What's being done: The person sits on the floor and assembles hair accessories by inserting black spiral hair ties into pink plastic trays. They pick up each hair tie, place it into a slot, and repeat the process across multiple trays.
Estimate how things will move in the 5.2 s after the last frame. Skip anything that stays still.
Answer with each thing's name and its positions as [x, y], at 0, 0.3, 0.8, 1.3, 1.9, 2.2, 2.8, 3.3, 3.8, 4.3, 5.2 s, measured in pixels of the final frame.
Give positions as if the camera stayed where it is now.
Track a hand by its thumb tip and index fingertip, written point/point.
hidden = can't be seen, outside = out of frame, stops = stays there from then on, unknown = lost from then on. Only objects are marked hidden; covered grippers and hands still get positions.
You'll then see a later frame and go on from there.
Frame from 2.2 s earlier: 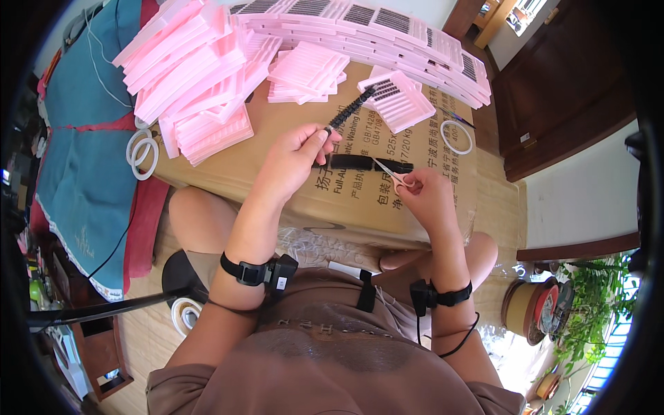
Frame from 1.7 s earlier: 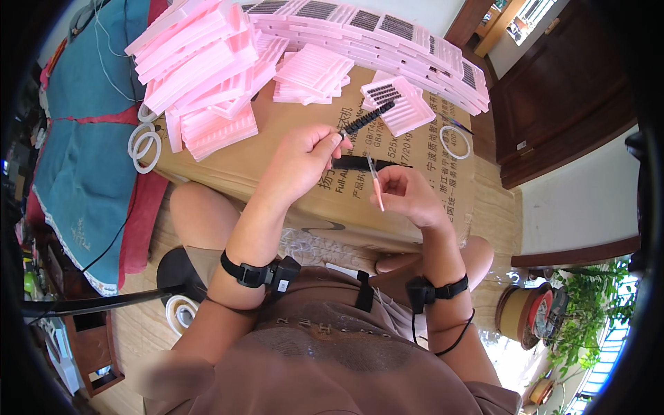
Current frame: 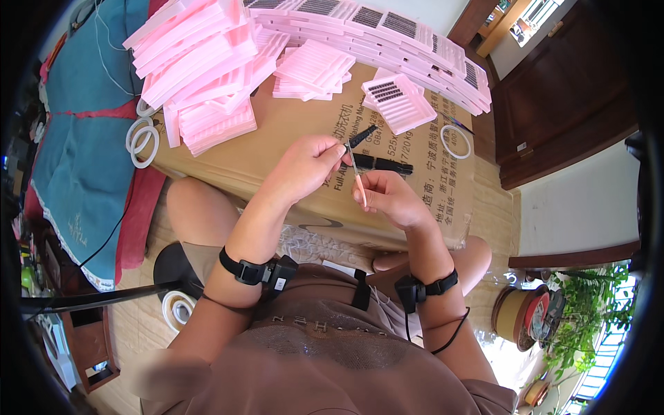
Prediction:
small pink-handled scissors: [358, 178] [355, 177] [350, 167] [349, 167] [358, 164] [364, 138] [399, 114] [378, 120] [323, 161] [325, 159] [318, 155]
black fringed strip: [358, 138] [354, 138] [345, 132] [344, 133] [337, 146] [349, 155] [361, 140] [328, 109] [320, 107] [329, 111] [314, 120]
left hand: [339, 147]/[344, 164] [337, 146]/[341, 162] [330, 141]/[336, 157] [330, 142]/[337, 158] [331, 143]/[342, 148] [341, 148]/[341, 111] [332, 148]/[342, 157] [302, 129]/[310, 148] [298, 124]/[303, 144] [305, 129]/[315, 149] [295, 129]/[302, 147]
right hand: [353, 194]/[354, 197] [350, 190]/[349, 196] [347, 187]/[353, 192] [347, 186]/[352, 193] [353, 175]/[352, 182] [360, 145]/[360, 142] [393, 127]/[401, 120] [371, 130]/[372, 130] [323, 181]/[329, 183] [324, 175]/[325, 177] [318, 166]/[324, 175]

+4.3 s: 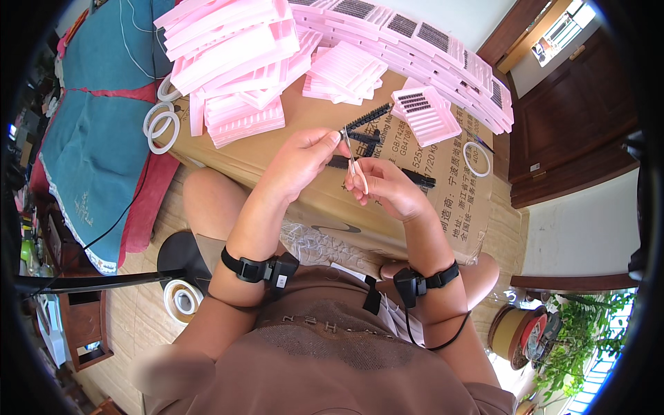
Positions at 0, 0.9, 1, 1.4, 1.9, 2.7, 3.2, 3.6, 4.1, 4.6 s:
small pink-handled scissors: [354, 165] [346, 159] [345, 159] [393, 156] [451, 180] [445, 194] [445, 195] [454, 189] [460, 183] [439, 140]
black fringed strip: [365, 118] [347, 124] [342, 127] [322, 119] [345, 114] stops
black fringed strip: [338, 161] [338, 161] [338, 161] [338, 161] [338, 161] [338, 161] [338, 161] [419, 180] [420, 175] [419, 140]
left hand: [337, 133]/[345, 154] [325, 131]/[330, 150] [323, 130]/[328, 150] [326, 118]/[323, 118] [389, 178]/[392, 162] [389, 177]/[392, 171] [386, 180]/[388, 169] [390, 180]/[391, 167] [394, 173]/[390, 164] [386, 130]/[382, 122]
right hand: [352, 181]/[351, 183] [346, 171]/[350, 181] [344, 170]/[347, 180] [394, 157]/[391, 171] [449, 181]/[443, 188] [441, 197]/[439, 203] [440, 198]/[439, 203] [449, 191]/[445, 194] [455, 185]/[451, 188] [434, 138]/[435, 139]

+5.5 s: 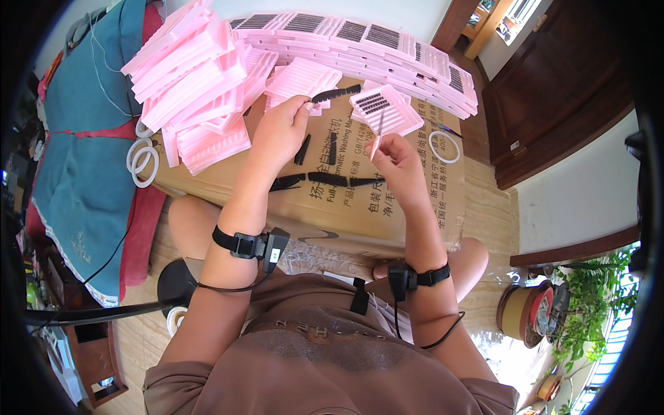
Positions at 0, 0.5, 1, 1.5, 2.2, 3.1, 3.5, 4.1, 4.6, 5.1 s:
small pink-handled scissors: [378, 139] [357, 172] [353, 174] [352, 173] [348, 169] [396, 118] [387, 171] [359, 177] [356, 175] [353, 172]
black fringed strip: [330, 95] [332, 117] [341, 143] [342, 144] [315, 158] [348, 150] [348, 135] [359, 144] [356, 144] [337, 148]
left hand: [308, 105]/[311, 105] [318, 130]/[330, 142] [328, 145]/[332, 167] [329, 146]/[331, 169] [328, 145]/[332, 164] [334, 149]/[345, 169] [326, 138]/[331, 158] [337, 145]/[339, 166] [337, 147]/[335, 168] [335, 145]/[333, 164]
right hand: [371, 151]/[373, 150] [352, 184]/[356, 186] [352, 188]/[353, 191] [351, 189]/[352, 194] [346, 180]/[349, 188] [386, 128]/[395, 124] [382, 180]/[384, 181] [360, 189]/[362, 191] [355, 186]/[360, 193] [353, 183]/[355, 191]

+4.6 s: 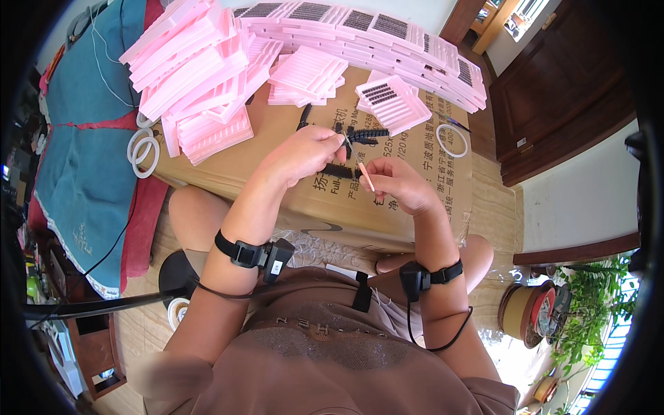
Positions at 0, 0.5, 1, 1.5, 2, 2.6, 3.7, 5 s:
small pink-handled scissors: [361, 167] [358, 163] [403, 147] [382, 167] [447, 118] [449, 108] [427, 140] [370, 168]
black fringed strip: [362, 135] [343, 138] [305, 113] [291, 126] stops
black fringed strip: [338, 171] [338, 171] [338, 171] [356, 175] [403, 141] [397, 140] [373, 121] [384, 135]
left hand: [342, 137]/[340, 159] [341, 135]/[338, 155] [301, 121]/[304, 108] [335, 160]/[348, 156] [331, 140]/[348, 118] [341, 93]/[354, 87] [353, 128]/[364, 143] [355, 139]/[357, 157]
right hand: [360, 178]/[365, 185] [358, 175]/[360, 184] [401, 160]/[405, 155] [388, 175]/[393, 162] [450, 127]/[459, 114] [446, 120]/[459, 106] [417, 148]/[413, 148] [369, 183]/[365, 188]

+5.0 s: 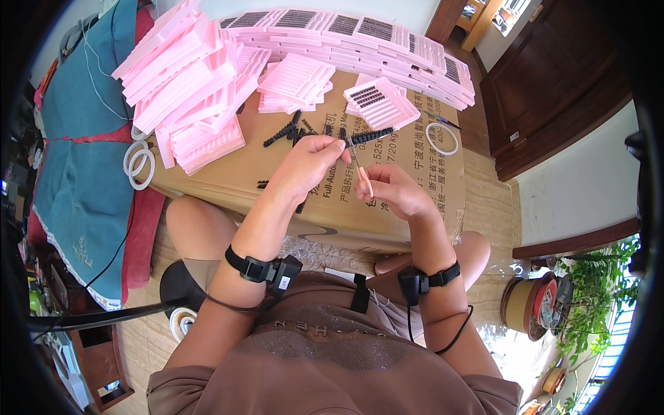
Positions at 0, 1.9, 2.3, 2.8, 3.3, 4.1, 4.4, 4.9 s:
small pink-handled scissors: [360, 170] [361, 188] [356, 177] [353, 175] [427, 160] [442, 124] [447, 111] [447, 111]
black fringed strip: [365, 137] [354, 143] [361, 152] [358, 143] [302, 135] hidden hidden hidden
left hand: [343, 142]/[347, 160] [331, 143]/[337, 161] [339, 152]/[341, 172] [341, 152]/[342, 171] [299, 140]/[295, 136] [295, 152]/[297, 127] [327, 162]/[341, 151] [349, 189]/[343, 178]
right hand: [360, 185]/[356, 191] [361, 204]/[361, 209] [355, 191]/[360, 200] [352, 192]/[361, 206] [420, 165]/[420, 169] [418, 117]/[423, 116] [365, 162]/[368, 161] [379, 136]/[389, 127]

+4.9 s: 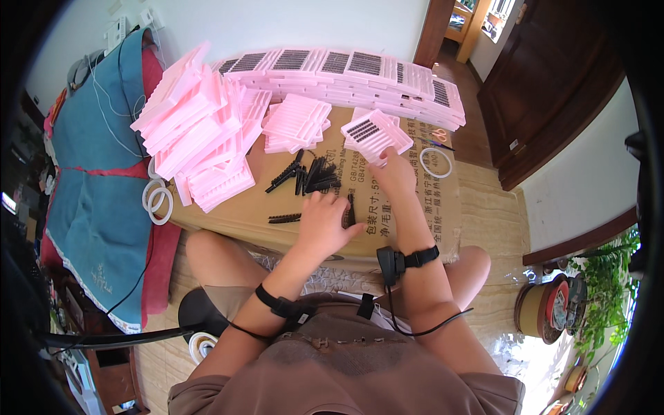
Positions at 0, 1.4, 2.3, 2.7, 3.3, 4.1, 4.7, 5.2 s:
pink tray partly filled with black strips: [377, 138] [387, 203] stops
bunch of short black fringed strips: [324, 174] [306, 182] [351, 185] [352, 188] [355, 185] [338, 182] [350, 190] [354, 192]
left hand: [351, 219]/[345, 209] [311, 185]/[308, 180] [352, 175]/[363, 177] [346, 175]/[359, 178] [352, 180]/[362, 180] [345, 176]/[351, 178] [358, 201]/[354, 197] [361, 202]/[355, 199]
right hand: [377, 166]/[385, 156] [413, 196]/[417, 197] [358, 190]/[367, 191] [354, 195]/[358, 189] [358, 186]/[352, 187] [365, 186]/[359, 189] [396, 190]/[396, 185] [384, 203]/[384, 200]

